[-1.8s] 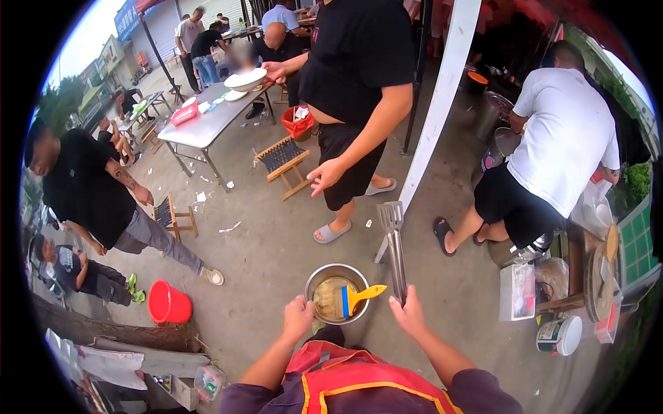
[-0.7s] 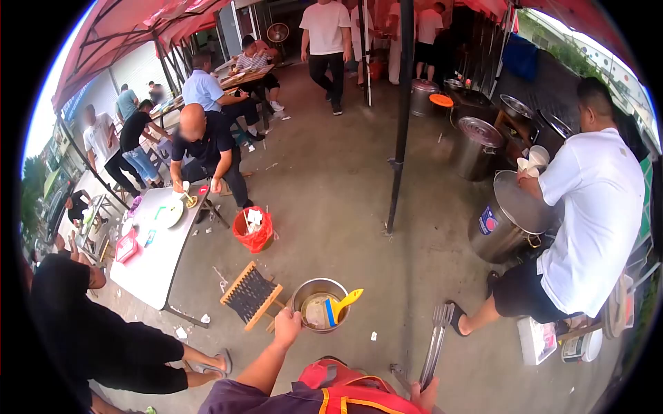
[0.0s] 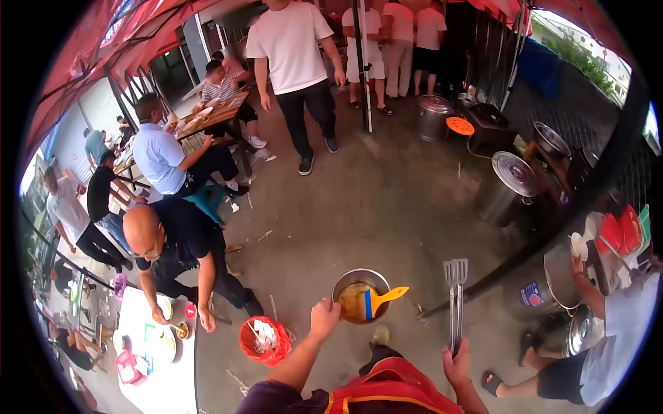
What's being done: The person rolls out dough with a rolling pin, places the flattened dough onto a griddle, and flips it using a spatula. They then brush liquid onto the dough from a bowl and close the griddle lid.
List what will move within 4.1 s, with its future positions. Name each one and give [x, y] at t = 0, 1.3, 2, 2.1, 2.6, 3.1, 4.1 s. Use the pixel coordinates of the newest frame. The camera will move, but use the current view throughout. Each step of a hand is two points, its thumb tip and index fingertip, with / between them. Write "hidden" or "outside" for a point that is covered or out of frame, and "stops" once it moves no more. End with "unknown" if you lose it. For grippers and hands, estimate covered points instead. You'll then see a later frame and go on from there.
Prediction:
round metal bowl: [362, 296] [362, 88] [312, 72] [307, 71] [287, 63] [285, 56] [287, 52]
yellow and blue basting brush: [377, 300] [369, 87] [317, 71] [312, 70] [291, 63] [288, 56] [290, 52]
slotted metal spatula tongs: [456, 306] [373, 70] [342, 60] [341, 59] [312, 47] [315, 41] [311, 42]
left hand: [334, 304]/[331, 309] [352, 89]/[351, 92] [308, 74]/[308, 76] [303, 73]/[303, 75] [285, 64]/[286, 64] [281, 57]/[282, 57] [284, 52]/[284, 52]
right hand: [444, 348]/[455, 341] [377, 76]/[380, 75] [342, 64]/[343, 65] [340, 63]/[341, 64] [312, 49]/[313, 50] [315, 41]/[316, 43] [311, 42]/[312, 43]

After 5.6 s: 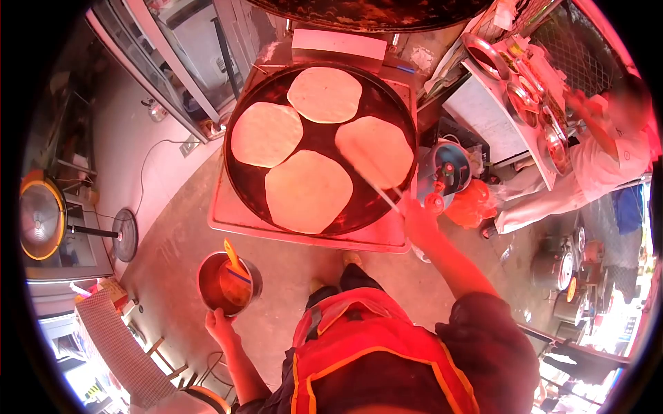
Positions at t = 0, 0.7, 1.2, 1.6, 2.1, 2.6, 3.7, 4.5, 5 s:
round metal bowl: [229, 283] [235, 296] [246, 286] [247, 287] [250, 287] [249, 285] [248, 301] [242, 310] [246, 309]
yellow and blue basting brush: [235, 266] [238, 277] [247, 267] [249, 268] [250, 266] [250, 265] [249, 281] [242, 291] [245, 289]
slotted metal spatula tongs: [375, 184] [361, 92] [352, 99] [415, 112] [382, 107] [411, 95] [305, 125] [343, 131] [313, 108]
flat dough round: [324, 94] [323, 93] [339, 85] [338, 95] [330, 101] [335, 95] stops
left hand: [218, 309]/[221, 312] [231, 324]/[234, 326] [241, 315]/[245, 314] [244, 317]/[247, 318] [245, 316]/[250, 319] [246, 317]/[249, 317] [248, 330]/[253, 331] [242, 338]/[246, 337] [244, 337]/[248, 336]
right hand: [399, 213]/[406, 198] [368, 103]/[366, 113] [383, 121]/[378, 101] [431, 127]/[430, 135] [409, 134]/[400, 112] [423, 111]/[429, 119] [318, 139]/[325, 147] [367, 143]/[377, 150] [332, 120]/[342, 127]

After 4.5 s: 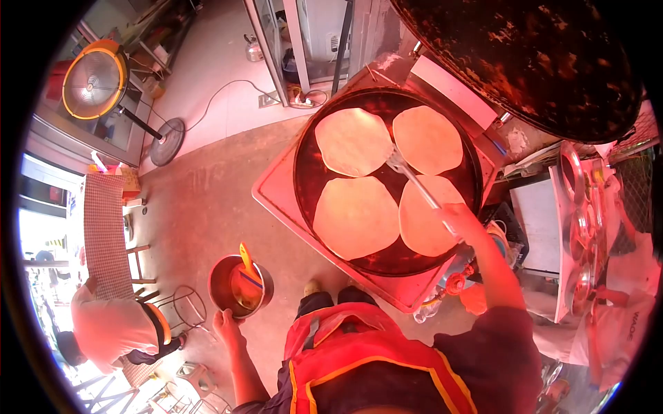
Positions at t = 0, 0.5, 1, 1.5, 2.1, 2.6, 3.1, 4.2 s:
round metal bowl: [240, 286] [245, 288] [253, 277] [250, 285] [253, 265] [246, 247] [291, 232] [385, 193]
yellow and blue basting brush: [250, 269] [254, 270] [263, 260] [259, 266] [266, 248] [262, 232] [302, 210] [411, 204]
slotted metal spatula tongs: [423, 193] [406, 153] [419, 277] [403, 258] [423, 293] [465, 311] [494, 247] [496, 259]
left hand: [226, 309]/[230, 309] [230, 310]/[233, 311] [235, 298]/[239, 299] [233, 306]/[236, 305] [232, 284]/[234, 282] [220, 264]/[221, 266] [260, 253]/[256, 247] [358, 174]/[347, 173]
right hand: [436, 211]/[439, 222] [416, 169]/[421, 181] [440, 294]/[441, 305] [412, 275]/[413, 285] [424, 310]/[417, 319] [454, 338]/[461, 335] [492, 278]/[506, 271] [412, 197]/[418, 194]

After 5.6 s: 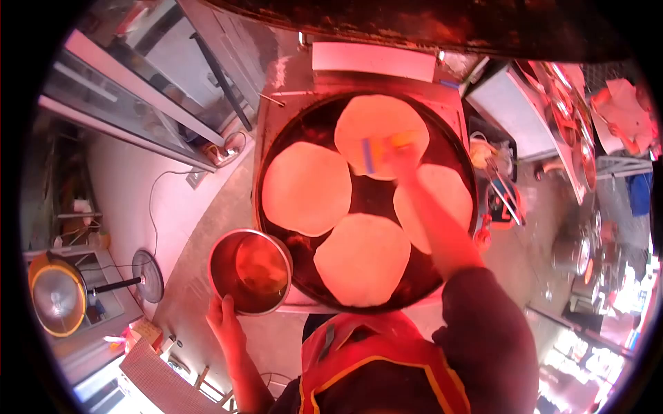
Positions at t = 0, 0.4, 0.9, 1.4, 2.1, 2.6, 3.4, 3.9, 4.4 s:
round metal bowl: [251, 271] [241, 267] [255, 268] [253, 277] [228, 288] [228, 287] [213, 265] [207, 278] [218, 278]
yellow and blue basting brush: [379, 151] [450, 191] [446, 235] [330, 271] [380, 293] [374, 252] [321, 194] [295, 226] [302, 250]
left hand: [226, 295]/[232, 295] [215, 287]/[221, 289] [225, 288]/[232, 291] [224, 296]/[231, 300] [202, 305]/[209, 305] [202, 303]/[207, 308] [192, 284]/[198, 286] [190, 301]/[194, 310] [198, 301]/[202, 308]
right hand: [388, 138]/[386, 145] [461, 183]/[458, 184] [450, 230]/[449, 236] [332, 274]/[334, 262] [384, 286]/[386, 291] [375, 246]/[376, 251] [328, 181]/[328, 183] [294, 222]/[298, 219] [303, 247]/[294, 241]

